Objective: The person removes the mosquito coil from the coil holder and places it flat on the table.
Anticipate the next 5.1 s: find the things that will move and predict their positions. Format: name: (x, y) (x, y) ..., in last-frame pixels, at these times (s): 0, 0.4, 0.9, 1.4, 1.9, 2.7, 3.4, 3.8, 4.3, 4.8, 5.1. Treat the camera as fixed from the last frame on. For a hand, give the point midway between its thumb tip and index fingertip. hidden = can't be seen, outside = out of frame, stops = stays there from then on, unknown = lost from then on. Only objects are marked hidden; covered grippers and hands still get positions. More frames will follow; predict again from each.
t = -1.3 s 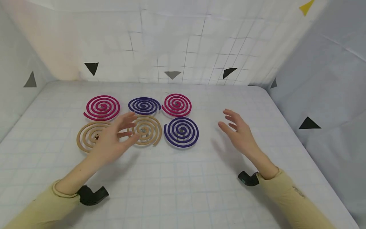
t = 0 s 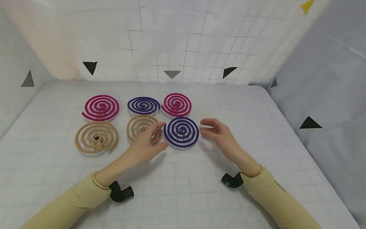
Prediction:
purple mosquito coil: (182, 132) (182, 132) (182, 132) (181, 131) (182, 131) (182, 130) (184, 125) (188, 118) (192, 111) (195, 105) (198, 102)
left hand: (170, 133) (171, 135) (172, 136) (172, 135) (171, 134) (172, 133) (172, 128) (176, 120) (181, 113) (186, 107) (190, 104)
right hand: (205, 127) (202, 130) (203, 130) (203, 130) (203, 128) (203, 128) (204, 125) (208, 117) (211, 111) (215, 106) (217, 102)

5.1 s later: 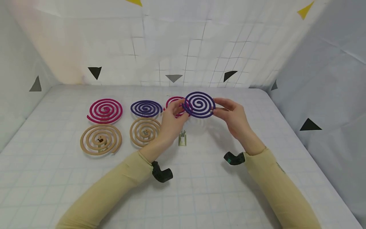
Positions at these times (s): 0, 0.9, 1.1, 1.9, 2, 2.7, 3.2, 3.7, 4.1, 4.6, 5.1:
purple mosquito coil: (199, 104) (207, 90) (208, 89) (211, 88) (211, 89) (211, 94) (211, 98) (211, 100) stops
left hand: (191, 106) (199, 91) (202, 91) (205, 90) (205, 91) (206, 95) (206, 99) (208, 102) stops
right hand: (217, 105) (224, 90) (227, 89) (229, 90) (228, 91) (228, 95) (228, 100) (228, 102) (226, 101) (224, 101) (223, 102)

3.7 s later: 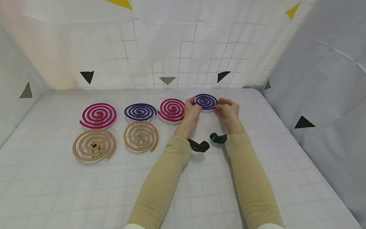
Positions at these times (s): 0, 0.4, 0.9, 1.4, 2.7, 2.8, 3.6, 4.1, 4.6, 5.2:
left hand: (202, 103) (202, 103) (202, 105) (201, 105) (200, 101) (197, 100) (163, 97) (164, 101) (166, 104) (168, 104)
right hand: (222, 102) (220, 102) (218, 102) (217, 102) (212, 96) (210, 96) (199, 101) (196, 105) (192, 109) (192, 109)

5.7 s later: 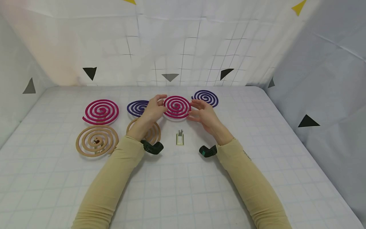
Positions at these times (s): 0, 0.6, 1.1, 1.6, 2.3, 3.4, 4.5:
pink mosquito coil: (177, 107) (177, 106) (177, 106) (178, 105) (178, 104) (193, 103) (209, 108)
left hand: (171, 102) (171, 102) (170, 103) (169, 101) (170, 100) (184, 103) (199, 109)
right hand: (195, 106) (195, 107) (195, 106) (196, 105) (196, 104) (212, 103) (230, 103)

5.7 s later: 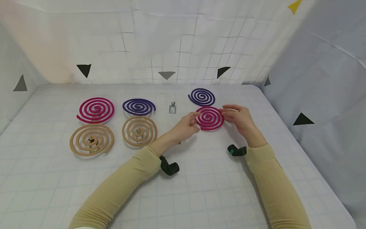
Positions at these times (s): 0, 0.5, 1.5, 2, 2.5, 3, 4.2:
right hand: (227, 109) (227, 109) (225, 109) (223, 109) (223, 109) (223, 108) (185, 104)

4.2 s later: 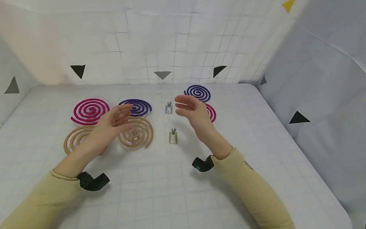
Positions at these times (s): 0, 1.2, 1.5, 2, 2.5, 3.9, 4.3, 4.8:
tan mosquito coil: (136, 133) (136, 133) (136, 133) (136, 133) (135, 133) (139, 129) (156, 123) (180, 118)
left hand: (137, 116) (124, 124) (124, 125) (125, 126) (125, 127) (128, 125) (143, 121) (168, 115)
right hand: (181, 104) (159, 121) (158, 124) (157, 128) (156, 128) (160, 126) (176, 120) (202, 115)

